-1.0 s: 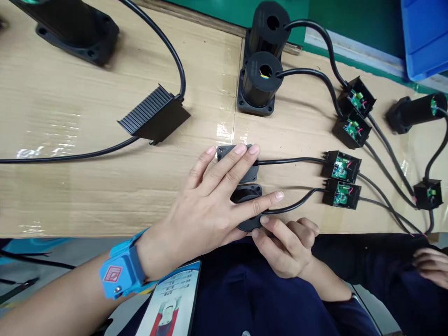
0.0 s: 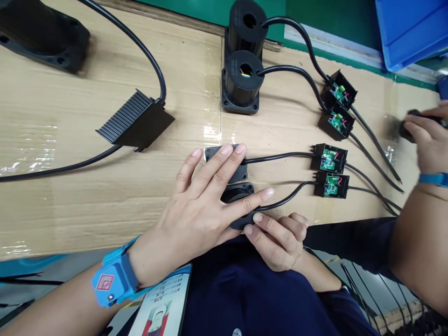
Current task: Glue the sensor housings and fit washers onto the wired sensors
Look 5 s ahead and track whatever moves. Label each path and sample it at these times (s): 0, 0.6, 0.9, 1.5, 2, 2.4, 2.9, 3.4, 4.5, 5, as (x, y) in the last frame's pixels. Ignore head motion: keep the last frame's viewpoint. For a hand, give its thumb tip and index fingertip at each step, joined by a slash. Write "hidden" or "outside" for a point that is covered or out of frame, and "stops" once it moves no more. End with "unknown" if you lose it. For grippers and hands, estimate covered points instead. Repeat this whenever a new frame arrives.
left hand: (251, 218)/(272, 189) (250, 221)/(273, 190) (251, 216)/(275, 190) (250, 217)/(272, 189) (250, 217)/(272, 188) (250, 214)/(271, 187) (248, 214)/(271, 187) (252, 219)/(272, 188) (229, 200)/(245, 167) (237, 173)/(242, 174)
right hand: (246, 226)/(241, 224) (253, 226)/(250, 240) (242, 160)/(236, 164) (209, 6)/(227, 79) (301, 178)/(286, 181) (245, 239)/(244, 226) (256, 220)/(256, 241) (255, 224)/(252, 237) (250, 230)/(247, 233) (247, 232)/(242, 235)

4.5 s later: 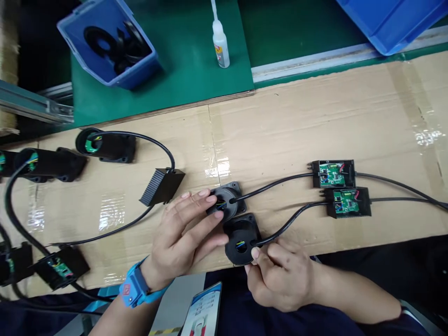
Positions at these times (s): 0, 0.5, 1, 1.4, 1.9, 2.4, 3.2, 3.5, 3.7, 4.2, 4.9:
black wired sensor with washer fitted: (225, 201) (226, 199) (226, 202) (228, 193) (240, 226) (227, 240) (238, 261) (231, 282) (223, 295) (222, 288) (221, 264)
black wired sensor with washer fitted: (242, 240) (242, 240) (242, 243) (242, 243) (242, 243) (242, 243) hidden hidden hidden hidden (242, 273)
left hand: (226, 238)/(226, 213) (229, 213)/(232, 214) (235, 214)/(227, 198) (223, 202)/(219, 167) (220, 228)/(239, 205) (211, 239)/(230, 221) (212, 250)/(233, 236) unknown
right hand: (251, 264)/(249, 268) (248, 266)/(245, 269) (256, 200)/(260, 189) (272, 175)/(261, 172) (290, 191)/(277, 183) (279, 204)/(265, 196) (234, 295)/(242, 214) (240, 309)/(244, 223) (240, 316)/(243, 231) (234, 298)/(236, 230) (239, 266)/(241, 210)

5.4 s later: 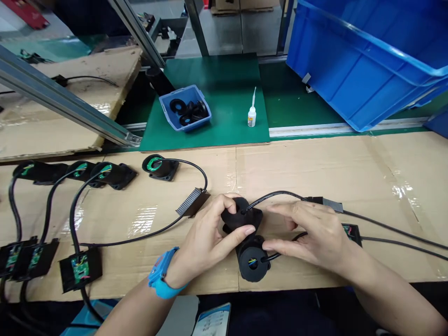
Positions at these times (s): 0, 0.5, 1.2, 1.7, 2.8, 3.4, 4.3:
black wired sensor with washer fitted: (241, 217) (244, 209) (242, 210) (267, 178) (268, 170) hidden hidden
black wired sensor with washer fitted: (253, 259) (252, 260) (245, 246) (261, 198) (260, 188) hidden hidden
black wired sensor with finned box: (160, 167) (160, 167) (160, 167) (160, 167) (160, 167) (152, 173) (159, 168)
black wired sensor with green board: (115, 175) (115, 175) (115, 175) (115, 175) (115, 175) (115, 173) (150, 176)
left hand: (249, 225)/(232, 219) (252, 216)/(243, 210) (258, 267)/(228, 201) (266, 210)/(257, 169) (51, 299)/(28, 285) (86, 293)/(78, 274) (141, 197)/(129, 169)
right hand: (265, 247)/(269, 210) (260, 272)/(254, 268) (283, 255)/(268, 206) (331, 218)/(334, 189) (155, 309)/(132, 285) (200, 262)/(198, 274) (236, 288)/(216, 263)

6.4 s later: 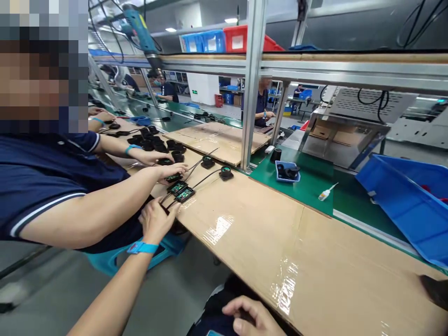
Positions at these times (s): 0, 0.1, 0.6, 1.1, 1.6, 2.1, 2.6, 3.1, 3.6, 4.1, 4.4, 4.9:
black wired sensor with green board: (225, 173) (225, 173) (227, 173) (226, 171) (231, 174) (284, 212) (339, 240) stops
black wired sensor with green board: (207, 161) (207, 161) (205, 163) (208, 163) (219, 171) (269, 210) (308, 252) (317, 246) stops
black wired sensor with green board: (168, 159) (168, 159) (168, 159) (168, 159) (168, 159) (168, 159) (168, 159) (168, 159) (168, 159) (265, 192) (277, 210) (316, 260)
left hand: (179, 203)/(165, 196) (169, 208)/(161, 205) (197, 225)/(194, 227) (212, 158)/(207, 156) (224, 167)/(221, 165) (276, 208)/(262, 214) (313, 261)/(324, 229) (282, 217)/(279, 194) unknown
right hand: (233, 330)/(222, 314) (213, 311)/(208, 295) (173, 233)/(177, 236) (217, 220)/(212, 228) (246, 227)/(232, 237) outside outside (363, 310)/(376, 294) unknown

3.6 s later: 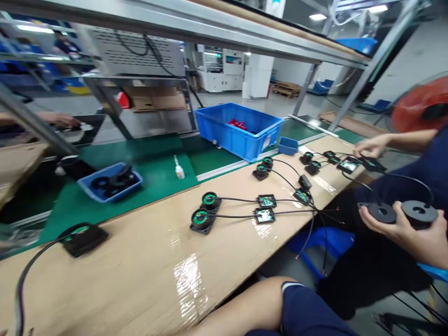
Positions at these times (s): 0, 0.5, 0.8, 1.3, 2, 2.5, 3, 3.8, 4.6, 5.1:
black wired sensor with green board: (83, 239) (87, 240) (113, 253) (202, 240) (196, 236) (196, 236) (196, 236) (196, 236) (190, 243) (197, 253)
small white glue bottle: (179, 171) (179, 171) (179, 171) (179, 171) (179, 171) (178, 171) (192, 168) (214, 196) (212, 205) (220, 198)

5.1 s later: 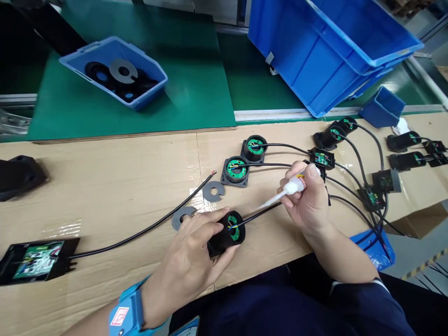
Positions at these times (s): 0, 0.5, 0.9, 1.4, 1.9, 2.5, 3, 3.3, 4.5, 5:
black wired sensor with green board: (227, 233) (228, 232) (229, 232) (228, 233) (229, 233) (229, 234) (229, 235) (235, 234) (237, 234) (241, 236)
small white glue bottle: (298, 184) (295, 204) (288, 205) (285, 206) (284, 207) (282, 207) (291, 203) (287, 194) (292, 192) (314, 183)
left hand: (231, 240)/(225, 226) (230, 238)/(225, 240) (230, 239)/(223, 244) (231, 242)/(223, 243) (231, 239)/(224, 241) (233, 241)/(223, 239) (236, 244)/(218, 228) (240, 248)/(225, 230) (245, 250)/(230, 226) (235, 195)/(218, 163)
right hand: (311, 162)/(291, 178) (288, 201)/(282, 206) (275, 208)/(277, 213) (270, 209)/(275, 214) (266, 214)/(275, 215) (263, 213)/(274, 215) (285, 202)/(281, 208) (270, 193)/(275, 199) (273, 189)/(278, 197) (314, 158)/(298, 180)

